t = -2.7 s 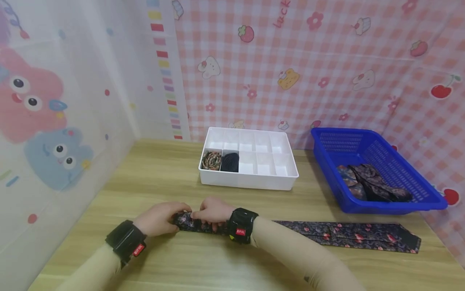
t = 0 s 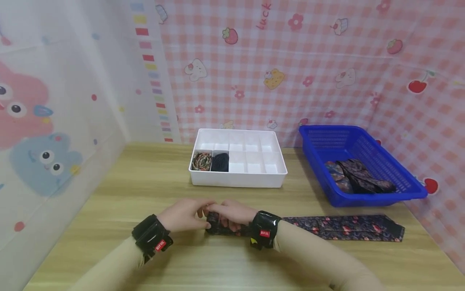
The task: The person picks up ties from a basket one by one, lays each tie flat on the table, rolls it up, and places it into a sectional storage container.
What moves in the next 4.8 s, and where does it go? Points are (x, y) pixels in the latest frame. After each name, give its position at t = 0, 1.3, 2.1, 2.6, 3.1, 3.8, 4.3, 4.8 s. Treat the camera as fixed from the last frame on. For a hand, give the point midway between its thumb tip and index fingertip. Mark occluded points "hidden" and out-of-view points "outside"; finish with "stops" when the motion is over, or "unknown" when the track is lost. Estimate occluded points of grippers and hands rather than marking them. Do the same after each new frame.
dark floral tie: (305, 224) (306, 226) (308, 223) (316, 223) (314, 223) (299, 219) stops
left hand: (213, 212) (214, 224) (223, 210) (231, 222) (225, 223) (219, 208) (234, 216) (236, 221)
right hand: (214, 215) (226, 220) (229, 212) (244, 219) (240, 219) (227, 213) (248, 219) (249, 217)

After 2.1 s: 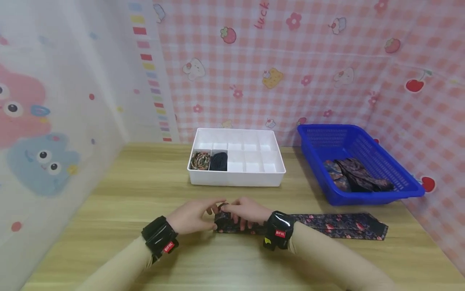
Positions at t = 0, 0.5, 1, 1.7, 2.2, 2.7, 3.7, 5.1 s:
dark floral tie: (307, 221) (314, 221) (312, 222) (297, 218) (297, 214) (297, 214) (282, 211) (241, 218)
left hand: (221, 209) (230, 221) (224, 222) (218, 207) (233, 215) (235, 220) (213, 210) (234, 212)
right hand: (227, 212) (242, 218) (239, 218) (225, 212) (247, 219) (248, 216) (225, 209) (249, 212)

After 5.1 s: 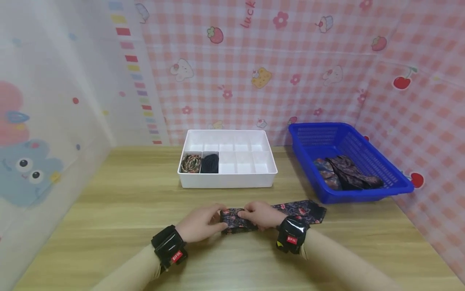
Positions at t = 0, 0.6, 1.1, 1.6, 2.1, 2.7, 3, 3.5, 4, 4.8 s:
dark floral tie: (234, 221) (215, 220) (242, 215) (248, 214) (230, 216) (224, 211) (241, 209) (255, 212) (247, 214) (236, 212)
left hand: (226, 214) (207, 211) (236, 213) (245, 220) (217, 214) (219, 204) (238, 208) (253, 216) (245, 201) (236, 201)
right hand: (241, 213) (221, 210) (239, 204) (252, 209) (240, 211) (234, 208) (245, 201) (256, 203) (251, 207) (242, 204)

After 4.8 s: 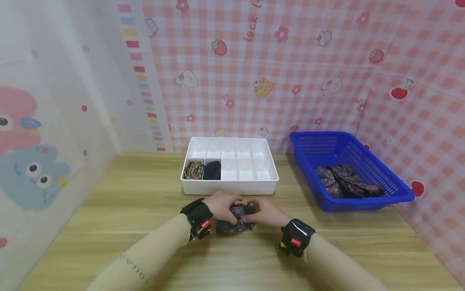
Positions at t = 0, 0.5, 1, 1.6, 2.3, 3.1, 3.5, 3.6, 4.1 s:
dark floral tie: (238, 218) (233, 212) (236, 213) (230, 173) (235, 165) (235, 168) (237, 169) (236, 170) hidden
left hand: (238, 207) (231, 208) (236, 213) (233, 166) (232, 161) (240, 164) stops
right hand: (244, 210) (239, 218) (234, 219) (262, 181) (262, 182) (273, 180) (349, 170) (354, 178) unknown

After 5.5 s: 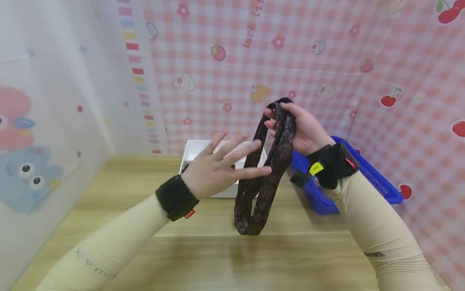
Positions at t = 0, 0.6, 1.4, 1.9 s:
dark brown paisley tie: hidden (259, 174) (262, 188) hidden

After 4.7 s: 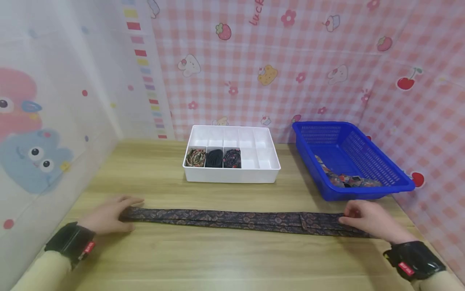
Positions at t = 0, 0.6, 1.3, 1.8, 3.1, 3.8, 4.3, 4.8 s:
dark brown paisley tie: (251, 221) (252, 221) (288, 214) (283, 216) (292, 216) (296, 215) (289, 214) (295, 214)
left hand: (148, 210) (178, 216) (144, 205) (170, 196) (188, 197) (192, 212) (187, 205) (206, 204)

